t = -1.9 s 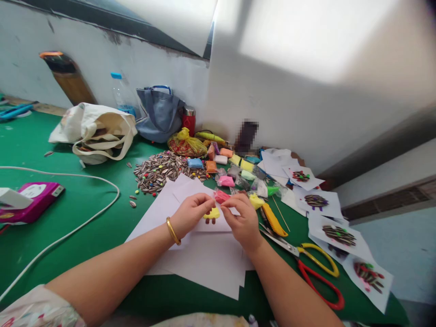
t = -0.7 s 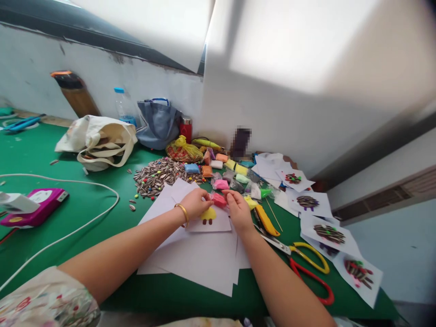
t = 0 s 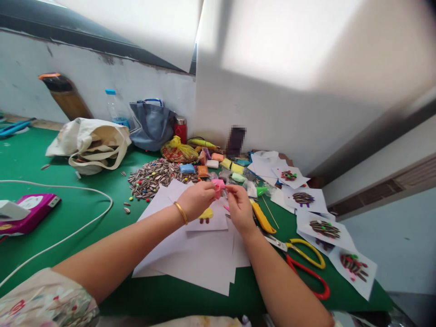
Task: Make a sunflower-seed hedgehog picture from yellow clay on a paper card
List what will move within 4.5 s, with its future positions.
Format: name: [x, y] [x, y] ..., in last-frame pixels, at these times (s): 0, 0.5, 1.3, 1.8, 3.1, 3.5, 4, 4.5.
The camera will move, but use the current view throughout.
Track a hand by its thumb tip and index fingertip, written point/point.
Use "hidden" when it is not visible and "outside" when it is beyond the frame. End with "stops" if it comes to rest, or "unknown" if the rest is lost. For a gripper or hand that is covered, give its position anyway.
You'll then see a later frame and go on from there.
paper card with yellow clay hedgehog: [206, 217] [206, 217] [206, 217] [206, 217] [203, 216] [201, 216] [195, 215] [195, 215]
pink clay sculpting tool: [227, 206] [228, 203] [229, 199] [228, 196] [227, 211] stops
left hand: [216, 197]/[216, 201] [216, 208]/[216, 209] [202, 178]/[200, 183] [219, 221]/[216, 218] [196, 233]/[205, 203] [196, 234]/[205, 202] unknown
right hand: [230, 194]/[225, 188] [227, 198]/[220, 193] [228, 200]/[221, 187] [228, 198]/[223, 188] [229, 229]/[216, 221] [227, 225]/[212, 218] [202, 220]/[190, 220] [202, 221]/[189, 221]

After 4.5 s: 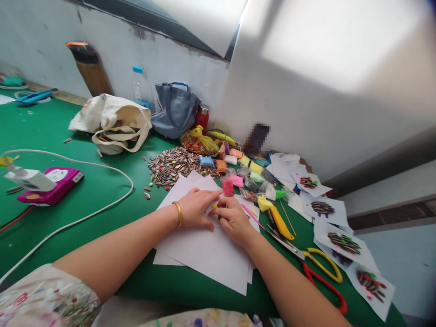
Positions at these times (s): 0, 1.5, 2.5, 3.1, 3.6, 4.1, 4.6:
right hand: [222, 215]/[209, 213] [221, 216]/[209, 213] [223, 216]/[211, 212] [221, 218]/[209, 215] [221, 220]/[209, 217] [223, 218]/[211, 213] [240, 205]/[230, 196]

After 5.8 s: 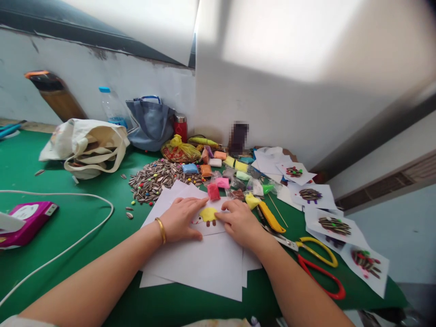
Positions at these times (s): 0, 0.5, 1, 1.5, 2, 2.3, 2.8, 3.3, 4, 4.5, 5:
red clay in plastic wrap: [213, 192] [213, 192] [213, 192] [213, 192] [213, 192] [213, 192] [213, 192] [205, 187] stops
handful of sunflower seeds: hidden hidden hidden [164, 166] [147, 164] [156, 178] [181, 198] [183, 203] [186, 207] stops
single sunflower seed: hidden hidden hidden hidden hidden hidden hidden hidden [194, 193] [215, 199] [213, 204]
left hand: [202, 239]/[210, 200] [206, 234]/[210, 199] [175, 173]/[171, 167] [174, 164]/[170, 166] [144, 155]/[146, 157] [158, 168]/[156, 170] [187, 190]/[187, 191] [190, 193]/[191, 195] [193, 193]/[194, 201] [190, 189]/[190, 196] [192, 191]/[193, 199]
right hand: [227, 221]/[216, 217] [231, 215]/[218, 199] [230, 216]/[218, 200] [231, 216]/[218, 201] [228, 216]/[217, 204] [226, 216]/[214, 205] [225, 214]/[213, 204] [220, 204]/[208, 194] [201, 190]/[200, 190] [218, 198]/[217, 198] [217, 205]/[214, 203]

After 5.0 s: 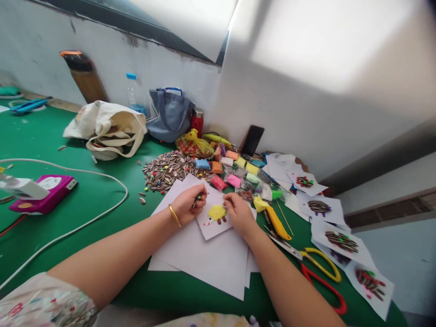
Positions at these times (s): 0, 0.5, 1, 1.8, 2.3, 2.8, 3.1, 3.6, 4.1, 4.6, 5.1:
single sunflower seed: [224, 201] [224, 205] [224, 202] [210, 215] stops
single sunflower seed: hidden hidden hidden hidden hidden hidden hidden [211, 195] [211, 195] [216, 196] [209, 209]
right hand: [227, 202]/[224, 200] [229, 203]/[227, 203] [230, 204]/[227, 202] [215, 212]/[213, 219] [214, 212]/[213, 218] [213, 214]/[213, 216] [220, 209]/[213, 206] [215, 197]/[212, 194] [215, 192]/[214, 197] [220, 193]/[217, 192] [215, 208]/[209, 210]

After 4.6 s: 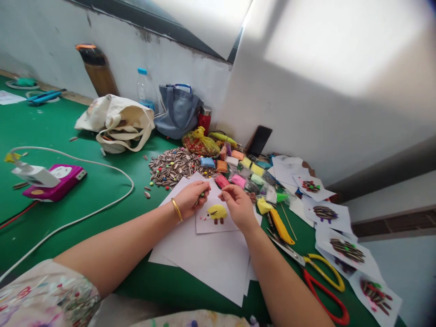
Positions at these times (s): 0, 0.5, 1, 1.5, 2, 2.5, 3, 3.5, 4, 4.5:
handful of sunflower seeds: [202, 195] [202, 195] [202, 195] [203, 195] [203, 196] [203, 196] [203, 196] [203, 196] [204, 194] [207, 203]
single sunflower seed: [220, 194] [212, 207] stops
left hand: [213, 184]/[209, 190] [212, 183]/[209, 189] [212, 183]/[209, 190] [212, 182]/[209, 189] [212, 183]/[209, 190] [211, 183]/[209, 190] [211, 184]/[210, 190] [211, 183]/[209, 190] [209, 181]/[211, 190] [217, 193]/[215, 199]
right hand: [224, 192]/[221, 190] [218, 206]/[212, 208] [216, 207]/[211, 209] [217, 210]/[212, 211] [215, 210]/[213, 212] [214, 212]/[213, 212] [220, 210]/[211, 210] [220, 213]/[210, 214] [222, 205]/[216, 201] [218, 196]/[217, 194]

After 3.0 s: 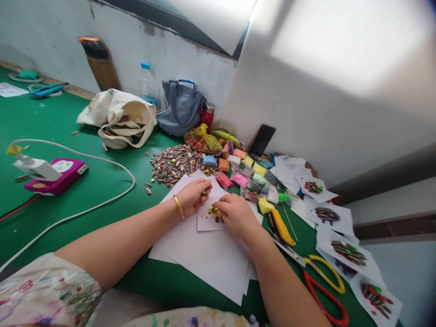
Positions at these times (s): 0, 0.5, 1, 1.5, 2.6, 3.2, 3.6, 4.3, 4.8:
single sunflower seed: hidden hidden hidden hidden [216, 193] [218, 194] [214, 202] [213, 204] [213, 206]
left hand: [213, 182]/[211, 188] [213, 181]/[211, 188] [211, 179]/[213, 188] [219, 192]/[217, 197] [219, 192]/[216, 198] [216, 191]/[216, 196] [213, 187]/[214, 192] [200, 209]/[207, 205] [204, 214]/[209, 209]
right hand: [221, 209]/[212, 208] [221, 211]/[211, 212] [224, 203]/[217, 200] [220, 194]/[219, 192] [221, 193]/[217, 190] [223, 193]/[222, 195] [217, 201]/[213, 204] stops

